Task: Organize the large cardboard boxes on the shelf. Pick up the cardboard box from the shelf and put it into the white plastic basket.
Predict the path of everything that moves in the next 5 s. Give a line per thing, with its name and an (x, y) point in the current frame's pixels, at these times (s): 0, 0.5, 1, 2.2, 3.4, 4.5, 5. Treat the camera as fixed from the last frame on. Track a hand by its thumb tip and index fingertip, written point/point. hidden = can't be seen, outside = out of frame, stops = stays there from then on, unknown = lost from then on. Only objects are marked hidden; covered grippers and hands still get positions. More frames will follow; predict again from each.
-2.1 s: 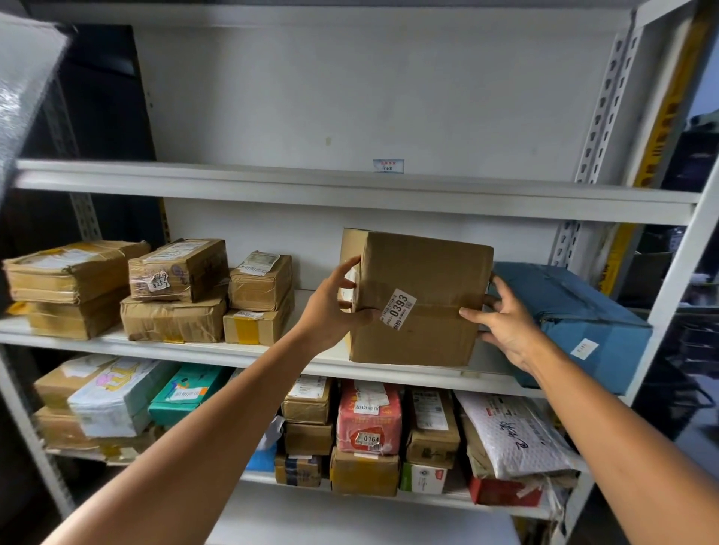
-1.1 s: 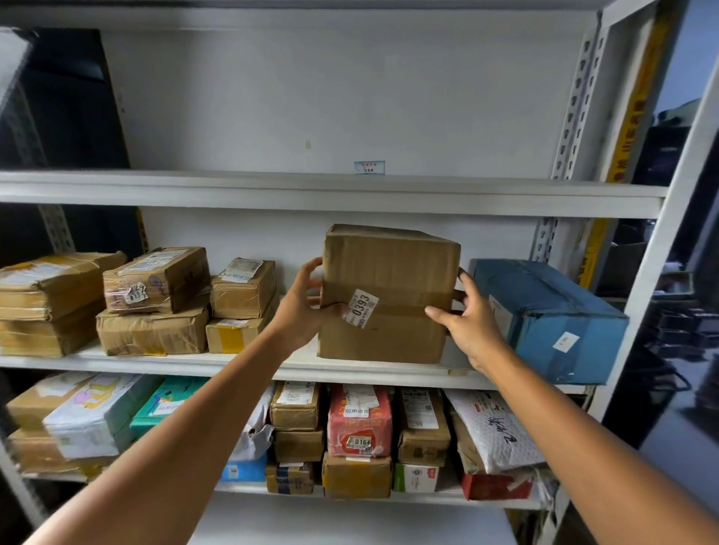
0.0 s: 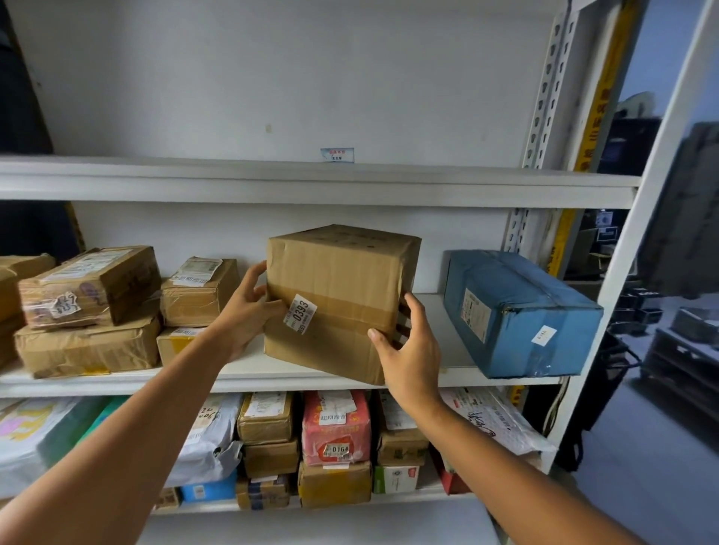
large cardboard box labeled 0393: (340, 301) (341, 297) (347, 300) (410, 307) (401, 302) stops
left hand: (287, 310)/(281, 264) (286, 315)/(280, 267) (293, 315)/(288, 266) (379, 339)/(359, 293) (207, 419)/(201, 397) (175, 306)/(161, 283) (198, 300)/(174, 282)
right hand: (369, 330)/(405, 293) (368, 334)/(402, 297) (376, 332)/(411, 296) (452, 334)/(468, 303) (327, 391)/(330, 366) (200, 273)/(223, 277) (213, 271)/(216, 271)

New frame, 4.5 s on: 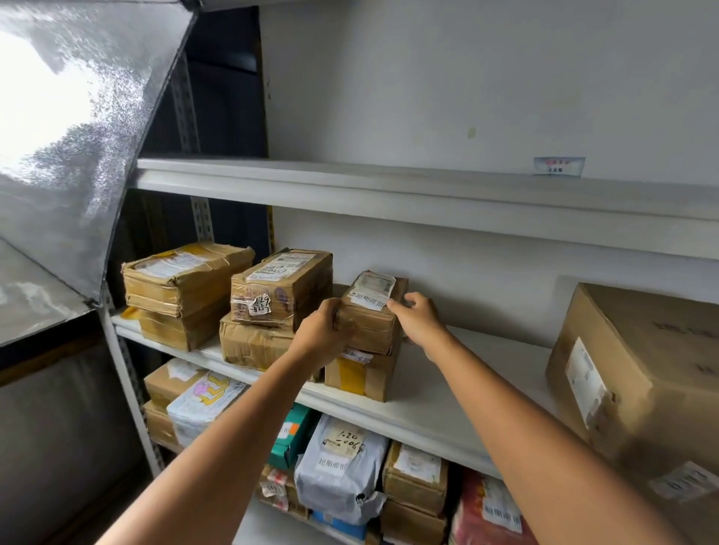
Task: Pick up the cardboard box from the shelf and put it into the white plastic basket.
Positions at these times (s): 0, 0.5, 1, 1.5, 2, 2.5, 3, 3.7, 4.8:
small cardboard box with large shipping label: (372, 311) (378, 309) (374, 318) (241, 439) hidden hidden hidden hidden hidden
left hand: (351, 327)/(341, 297) (373, 324)/(352, 298) (378, 349)/(349, 326) (222, 491)/(213, 456) unknown
right hand: (382, 296)/(398, 300) (391, 293)/(392, 293) (391, 310)/(397, 288) (271, 461)/(288, 368) outside unknown

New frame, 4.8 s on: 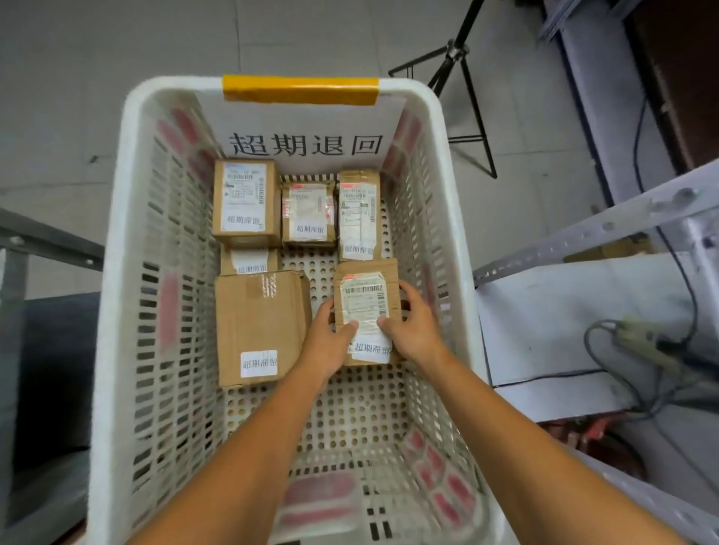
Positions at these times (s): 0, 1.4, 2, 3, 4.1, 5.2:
small cardboard box with large shipping label: (367, 311) (357, 309) (354, 286) stops
left hand: (354, 323)/(344, 296) (328, 306)/(323, 280) unknown
right hand: (384, 323)/(394, 282) (368, 308)/(384, 282) unknown

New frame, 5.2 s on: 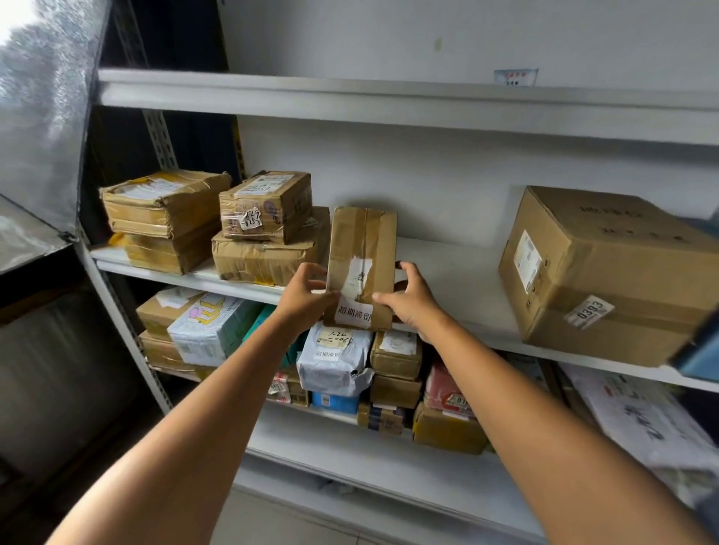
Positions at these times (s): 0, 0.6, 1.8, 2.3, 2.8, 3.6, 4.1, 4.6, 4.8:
cardboard box with yellow tape and torn label: (361, 267) (249, 274) hidden hidden hidden hidden hidden hidden hidden
left hand: (338, 296)/(327, 277) (227, 304)/(204, 277) unknown
right hand: (373, 295)/(397, 262) (259, 294)/(292, 256) unknown

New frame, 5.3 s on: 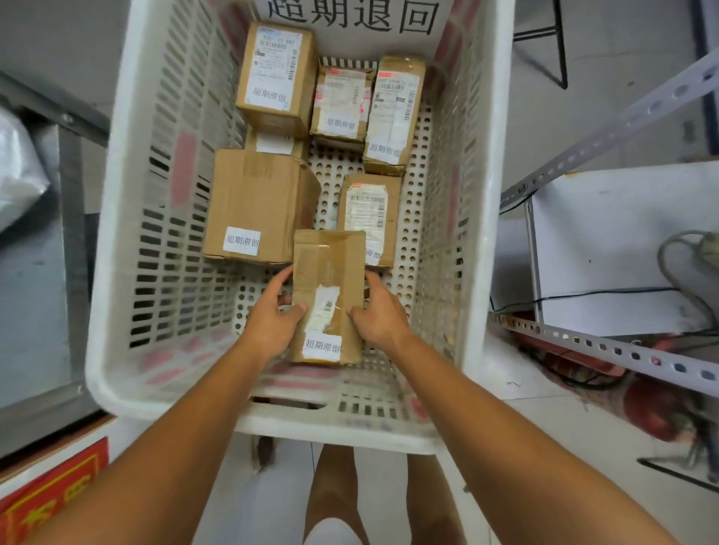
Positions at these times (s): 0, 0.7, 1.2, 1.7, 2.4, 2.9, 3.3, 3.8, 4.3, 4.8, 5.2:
cardboard box with yellow tape and torn label: (328, 297) (391, 277) (399, 229) (404, 230) stops
left hand: (305, 302)/(296, 264) (364, 287)/(347, 248) (376, 237)/(361, 201) (378, 229)/(367, 208) unknown
right hand: (351, 304)/(354, 274) (414, 288)/(421, 251) (421, 230)/(428, 201) (428, 231)/(442, 200) unknown

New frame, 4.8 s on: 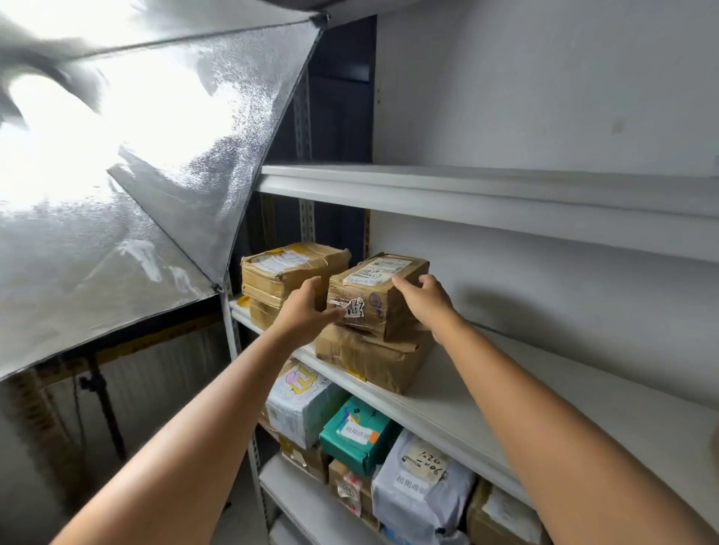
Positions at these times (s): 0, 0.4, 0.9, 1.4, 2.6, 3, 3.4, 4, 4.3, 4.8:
cardboard box with handwritten numbers on label: (377, 293) (357, 286) (364, 309) (398, 434) hidden hidden hidden hidden hidden hidden
left hand: (345, 312)/(319, 277) (350, 312)/(342, 285) (351, 306)/(342, 296) (313, 406)/(296, 377) unknown
right hand: (390, 269)/(414, 277) (379, 280)/(402, 281) (384, 305)/(404, 287) (361, 406)/(361, 345) unknown

